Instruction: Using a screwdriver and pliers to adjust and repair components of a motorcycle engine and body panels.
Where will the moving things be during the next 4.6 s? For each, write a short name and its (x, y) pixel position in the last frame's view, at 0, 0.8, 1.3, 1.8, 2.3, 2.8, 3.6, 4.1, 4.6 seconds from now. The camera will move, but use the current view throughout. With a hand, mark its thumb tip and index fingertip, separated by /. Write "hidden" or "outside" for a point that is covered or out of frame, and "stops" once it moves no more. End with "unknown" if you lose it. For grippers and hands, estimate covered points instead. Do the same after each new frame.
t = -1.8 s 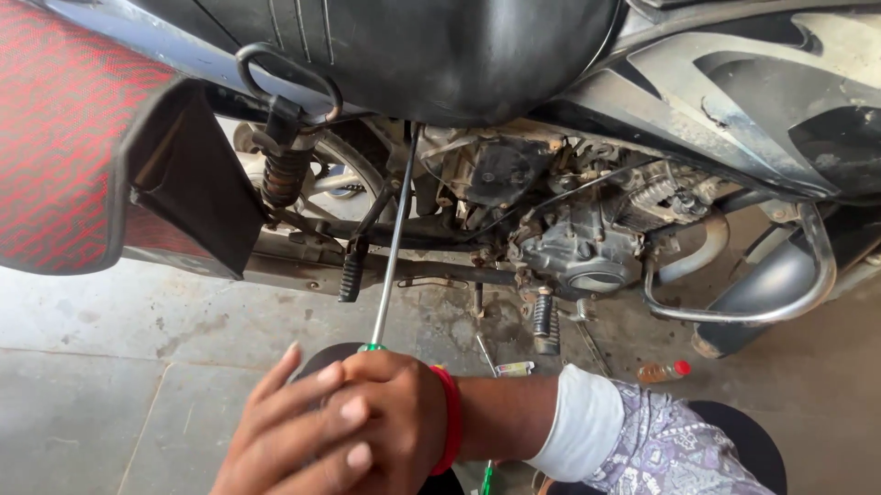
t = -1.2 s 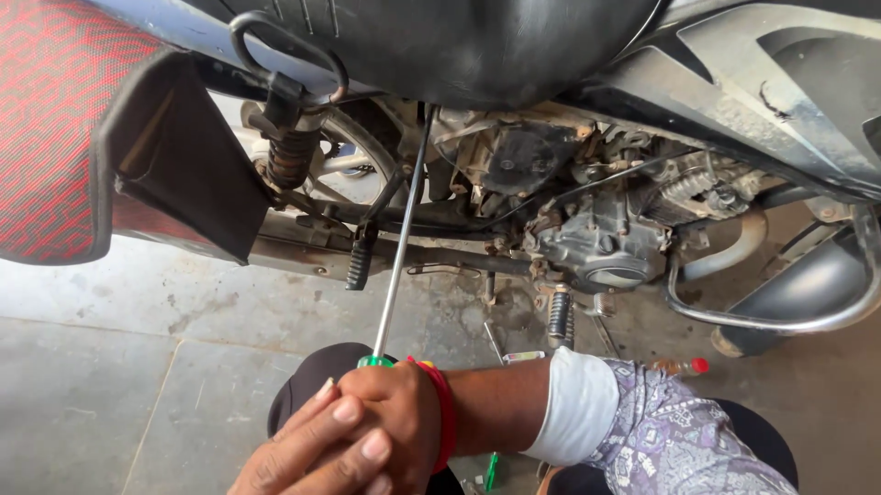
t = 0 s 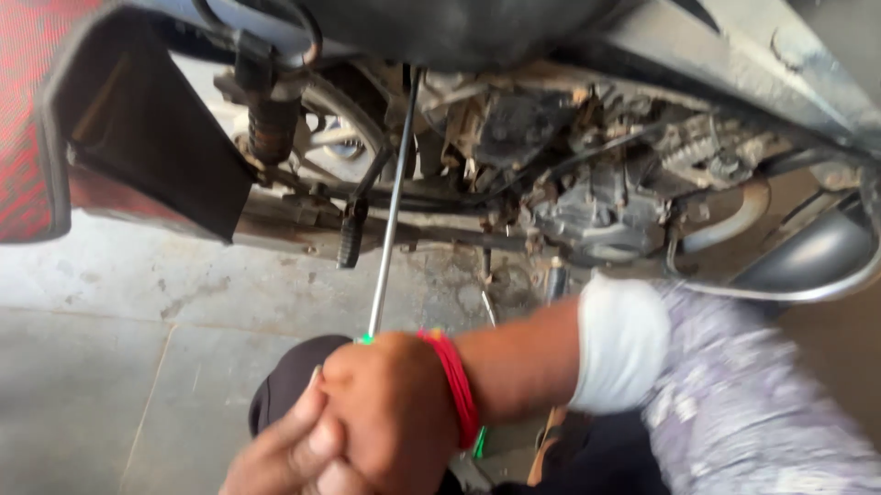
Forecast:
long green-handled screwdriver: (383, 282) (392, 314) (379, 294) (373, 297) (407, 298) (412, 290) (417, 292) (477, 354) (481, 325)
left hand: (359, 461)/(361, 448) (373, 459)/(337, 421) (283, 424)/(373, 430) (320, 449)/(307, 392) (366, 312)/(334, 267) (425, 116)/(443, 121) (423, 69)/(431, 80) (413, 144)/(425, 152) (478, 180)/(479, 178)
right hand: (351, 461)/(367, 443) (416, 369)/(418, 295) (397, 235)/(373, 225) (398, 251)/(372, 238) (425, 252)/(395, 244) (435, 256)/(395, 250) (424, 261)/(410, 265) (471, 314)/(441, 310) (484, 291)/(459, 277)

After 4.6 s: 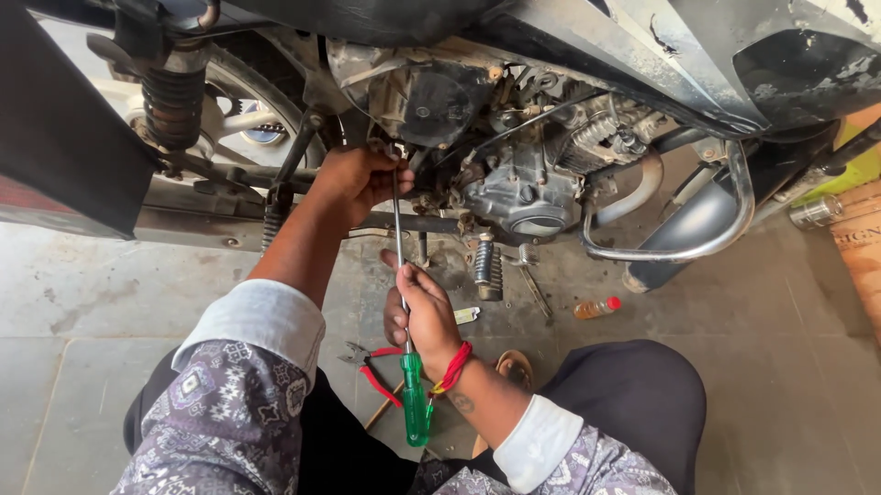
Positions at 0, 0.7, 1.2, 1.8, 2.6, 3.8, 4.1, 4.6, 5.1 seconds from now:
long green-handled screwdriver: (405, 302) (395, 288) (379, 287) (387, 291) (402, 298) (379, 308) (402, 304) (419, 317) (443, 309)
left hand: (394, 156)/(395, 154) (407, 162)/(400, 165) (399, 157)/(397, 162) (404, 156)/(406, 163) (409, 170)/(403, 173) (392, 158)/(398, 163) (393, 140)/(399, 143) (384, 146)/(394, 156) (426, 165)/(435, 159)
right hand: (404, 267)/(380, 256) (402, 254)/(370, 244) (384, 359)/(362, 340) (387, 298)/(363, 294) (385, 277)/(375, 278) (385, 297)/(367, 290) (394, 292)/(365, 280) (410, 293)/(403, 298) (448, 285)/(424, 272)

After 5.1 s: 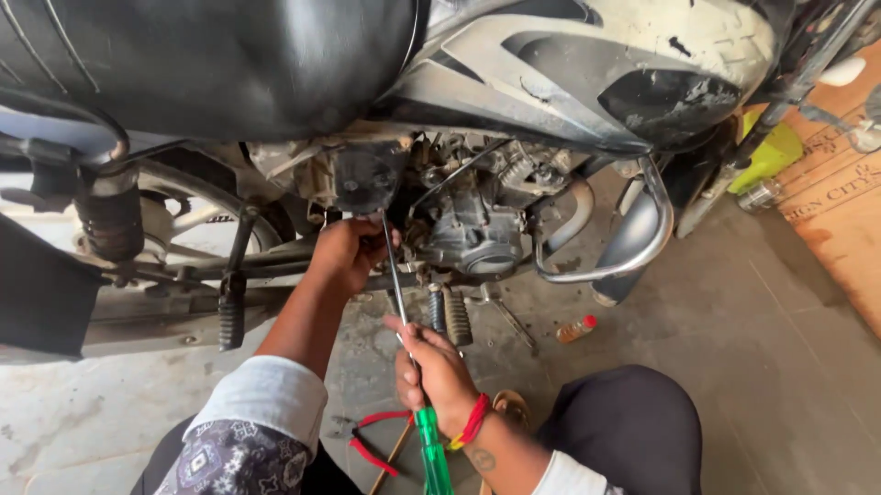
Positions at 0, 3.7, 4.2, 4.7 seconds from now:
long green-handled screwdriver: (412, 355) (408, 338) stops
left hand: (373, 222)/(381, 215) (400, 229)/(398, 237) (394, 226)/(398, 225) (386, 216)/(398, 224)
right hand: (409, 331)/(386, 323) (411, 351)/(391, 354) unknown

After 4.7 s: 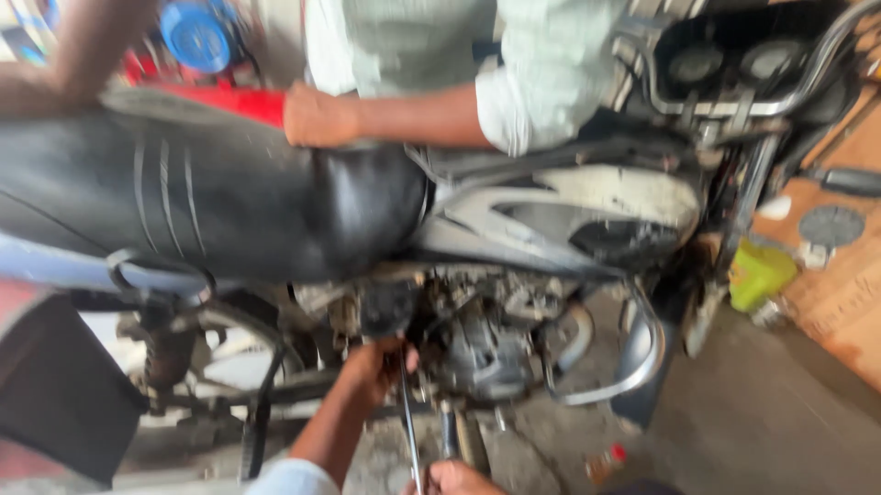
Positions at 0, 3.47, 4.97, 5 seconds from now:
long green-handled screwdriver: (416, 461) (441, 409) (454, 432) (455, 432)
left hand: (395, 339)/(406, 345) (433, 319)/(442, 321) (429, 303)/(436, 303) (429, 302)/(435, 305)
right hand: (418, 491)/(411, 491) (491, 387)/(476, 408) (462, 416)/(438, 409) (464, 416)/(437, 409)

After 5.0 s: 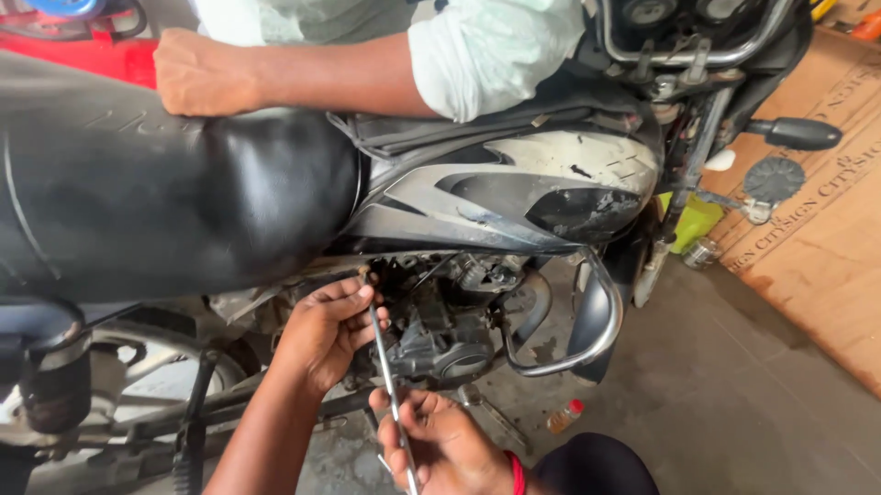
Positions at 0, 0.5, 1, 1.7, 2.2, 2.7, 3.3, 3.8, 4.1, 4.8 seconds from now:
long green-handled screwdriver: (399, 426) (407, 412) (402, 416) (406, 441) (411, 448) (405, 436) (405, 445) (407, 457) (402, 457) (423, 473)
left hand: (364, 288)/(370, 290) (369, 284)/(367, 289) (360, 286)/(371, 293) (371, 301)/(381, 306) (362, 302)/(380, 293) (369, 304)/(387, 291) (365, 308)/(384, 297) (361, 299)/(380, 297) (361, 301)/(376, 294) (353, 278)/(369, 277)
right hand: (407, 410)/(378, 405) (433, 419)/(380, 413) (435, 469)/(407, 462) (426, 438)/(412, 448) (426, 436)/(401, 439) (428, 445)/(398, 435) (425, 451)/(401, 461) (421, 449)/(392, 448) (416, 443)/(377, 450) (435, 481)/(388, 484)

